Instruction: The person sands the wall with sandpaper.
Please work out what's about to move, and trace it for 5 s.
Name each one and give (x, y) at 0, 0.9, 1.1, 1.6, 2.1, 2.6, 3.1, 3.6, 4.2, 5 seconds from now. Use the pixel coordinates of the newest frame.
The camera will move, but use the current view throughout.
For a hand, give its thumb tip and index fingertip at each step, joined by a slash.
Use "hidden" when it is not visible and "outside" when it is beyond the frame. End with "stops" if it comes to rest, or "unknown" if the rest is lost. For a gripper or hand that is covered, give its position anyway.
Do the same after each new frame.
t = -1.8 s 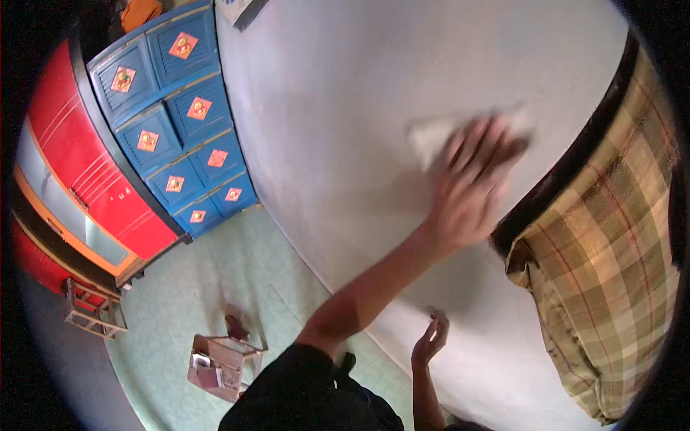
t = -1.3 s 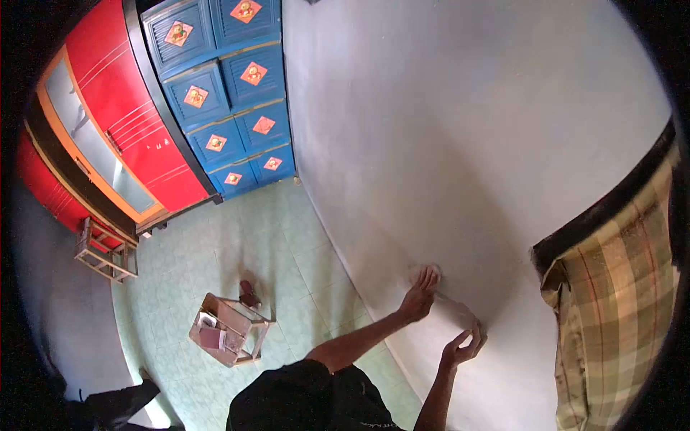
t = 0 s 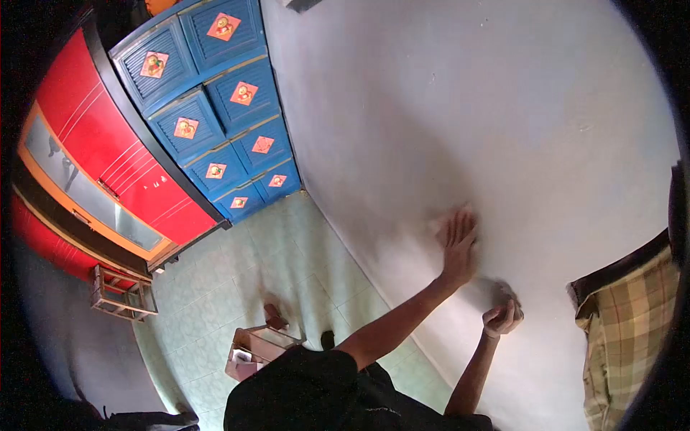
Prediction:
folded sheet of sandpaper: (455, 224) (463, 172) (470, 230) (435, 266) (436, 236) (476, 195) (458, 210) (451, 213) (478, 113) hidden
left hand: (479, 237)/(476, 212) (482, 194)/(479, 164) (486, 251)/(490, 228) (447, 282)/(451, 268) (450, 256)/(451, 237) (487, 230)/(496, 208) (464, 233)/(479, 212) (464, 232)/(478, 211) (505, 139)/(521, 122) unknown
right hand: (500, 306)/(512, 300) (500, 315)/(510, 307) (499, 312)/(510, 306) (498, 312)/(508, 304) (499, 309)/(508, 302) (499, 306)/(508, 299) (498, 303)/(505, 298) (513, 289)/(519, 281) (606, 122)/(618, 117) unknown

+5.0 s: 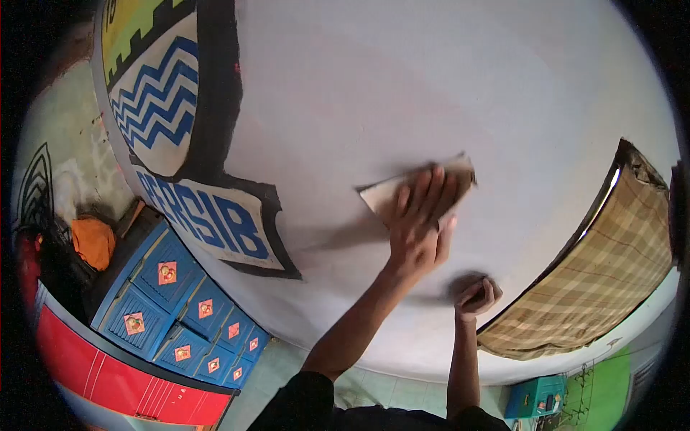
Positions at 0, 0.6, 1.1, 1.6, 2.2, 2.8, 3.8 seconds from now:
folded sheet of sandpaper: (420, 191) (377, 187) (284, 180) (290, 209) (284, 234) (316, 280) (399, 230)
left hand: (446, 226)/(448, 192) (404, 221)/(405, 185) (312, 202)/(305, 180) (316, 231)/(310, 205) (310, 249)/(302, 226) (334, 281)/(325, 263) (425, 256)/(426, 229)
right hand: (478, 283)/(487, 278) (478, 286)/(487, 276) (476, 284)/(488, 274) (476, 283)/(485, 274) (477, 286)/(487, 276) (475, 287)/(485, 276) (524, 256)/(534, 248)

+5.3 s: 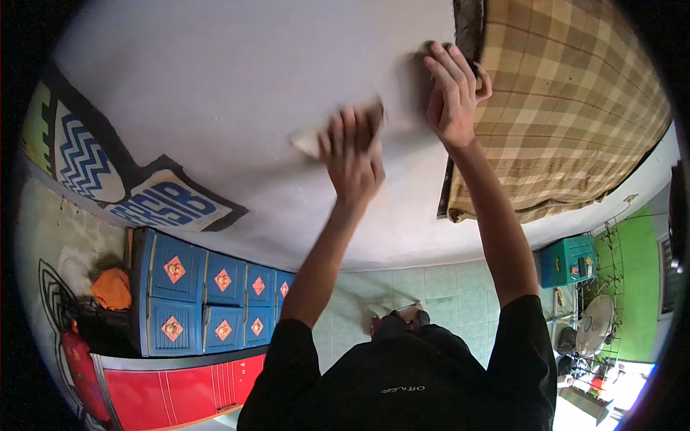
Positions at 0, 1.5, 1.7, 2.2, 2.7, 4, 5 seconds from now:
folded sheet of sandpaper: (343, 131) (400, 124) (407, 153) (422, 101) (424, 102) (399, 128) (421, 104)
left hand: (378, 142)/(365, 115) (297, 176)/(258, 163) (300, 174)/(261, 163) (301, 175)/(261, 161) (296, 173)/(260, 163) (281, 186)/(260, 172) (283, 185)/(263, 170)
right hand: (440, 77)/(429, 57) (389, 136)/(386, 104) (393, 157)/(394, 128) (393, 113)/(408, 80) (396, 117)/(410, 84) (377, 144)/(383, 113) (389, 132)/(400, 95)

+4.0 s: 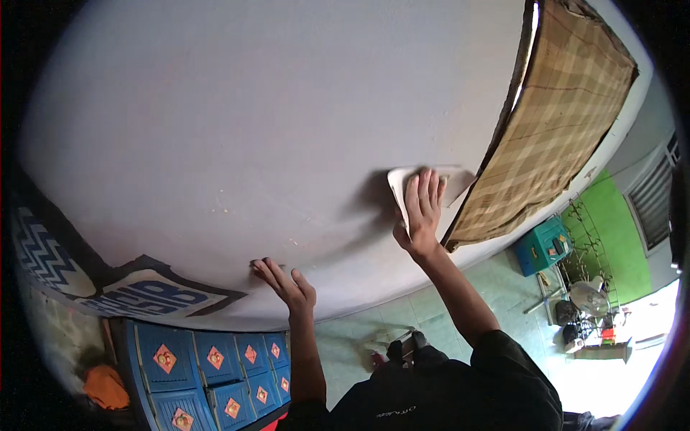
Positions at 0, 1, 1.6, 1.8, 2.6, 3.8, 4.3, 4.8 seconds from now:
folded sheet of sandpaper: (427, 190) (452, 165) (430, 196) (431, 200) (419, 226) (282, 161) (273, 152) (274, 199)
left hand: (294, 268)/(265, 256) (297, 267)/(271, 255) (314, 254)/(269, 255) (312, 251)/(267, 254) (316, 251)/(268, 254) (299, 280)/(263, 280) unknown
right hand: (404, 208)/(411, 176) (419, 195)/(432, 157) (409, 212)/(418, 179) (410, 217)/(416, 189) (401, 233)/(402, 209) (292, 181)/(245, 142) (291, 185)/(228, 143) (303, 222)/(230, 208)

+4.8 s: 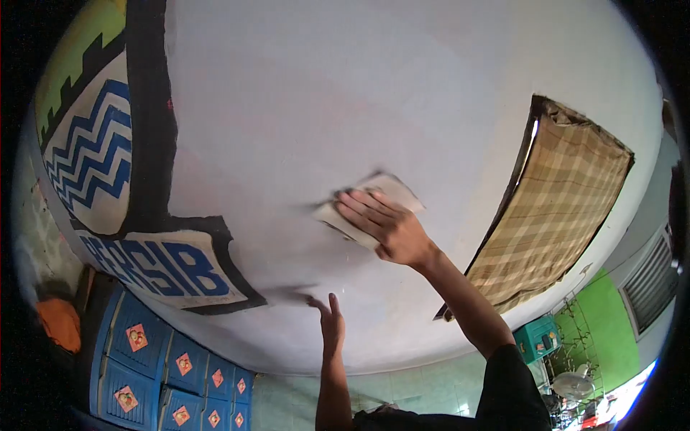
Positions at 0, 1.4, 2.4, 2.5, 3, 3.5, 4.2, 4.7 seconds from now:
folded sheet of sandpaper: (368, 208) (408, 221) (415, 231) (424, 193) (413, 196) (409, 226) (434, 163) (415, 295)
left hand: (333, 294)/(309, 296) (320, 299)/(310, 295) (309, 293)/(304, 289) (310, 293)/(303, 290) (316, 299)/(305, 291) (320, 296)/(304, 294) (315, 297)/(305, 294) (314, 295)/(303, 294)
right hand: (375, 232)/(342, 201) (401, 236)/(388, 207) (403, 233)/(411, 204) (410, 209)/(420, 174) (402, 208)/(413, 174) (392, 229)/(406, 200) (415, 191)/(433, 148) (402, 298)/(412, 280)

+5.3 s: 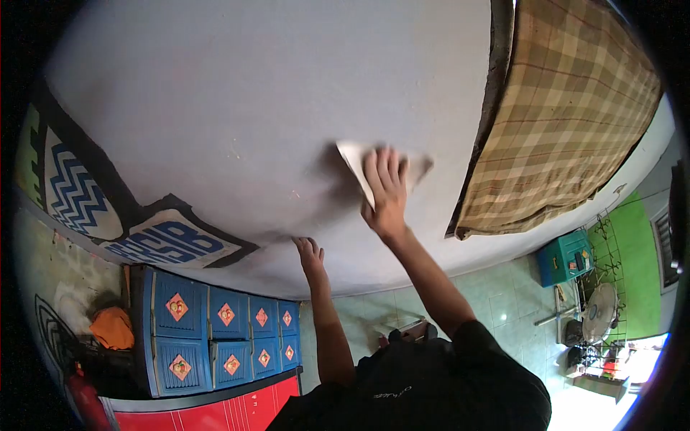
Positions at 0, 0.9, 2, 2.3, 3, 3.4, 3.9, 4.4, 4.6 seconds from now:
folded sheet of sandpaper: (381, 169) (302, 169) (178, 241) (131, 182) (169, 202) (162, 207) (207, 212) (200, 200) (136, 147)
left hand: (301, 238)/(293, 236) (302, 256)/(303, 245) (194, 246)/(189, 238) (153, 191)/(127, 180) (185, 198)/(166, 186) (176, 203)/(163, 192) (223, 207)/(204, 194) (216, 194)/(201, 181) (163, 149)/(163, 145)
right hand: (367, 193)/(373, 158) (303, 183)/(270, 153) (237, 211)/(230, 176) (350, 193)/(393, 165) (347, 192)/(399, 162) (344, 192)/(397, 162) (333, 198)/(396, 164) (334, 201)/(397, 165) (340, 208)/(399, 167)

